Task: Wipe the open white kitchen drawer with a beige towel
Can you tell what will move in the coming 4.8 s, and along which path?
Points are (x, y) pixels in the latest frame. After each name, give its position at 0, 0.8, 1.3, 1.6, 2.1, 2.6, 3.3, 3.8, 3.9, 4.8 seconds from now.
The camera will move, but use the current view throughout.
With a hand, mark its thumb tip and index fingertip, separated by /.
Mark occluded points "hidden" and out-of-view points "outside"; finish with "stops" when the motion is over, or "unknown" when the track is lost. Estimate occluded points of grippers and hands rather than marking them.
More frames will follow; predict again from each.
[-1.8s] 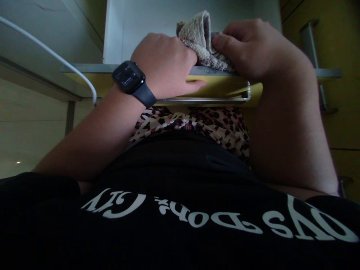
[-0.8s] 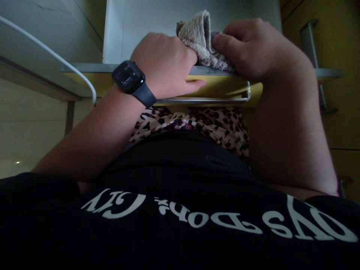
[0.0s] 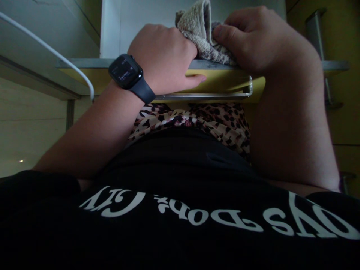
right hand: (216, 32)/(229, 48) (216, 32)/(221, 49) (215, 34)/(228, 49) (216, 32)/(229, 49) (216, 31)/(227, 49) (216, 31)/(232, 47) (215, 33)/(226, 49) stops

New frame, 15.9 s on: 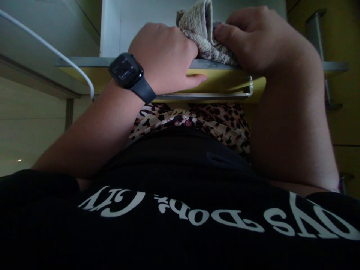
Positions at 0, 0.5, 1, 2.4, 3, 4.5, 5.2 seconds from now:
right hand: (217, 31)/(234, 47) (217, 32)/(234, 46) (217, 32)/(223, 50) (217, 32)/(232, 48) (217, 31)/(233, 46) (216, 33)/(229, 49) (216, 32)/(227, 49)

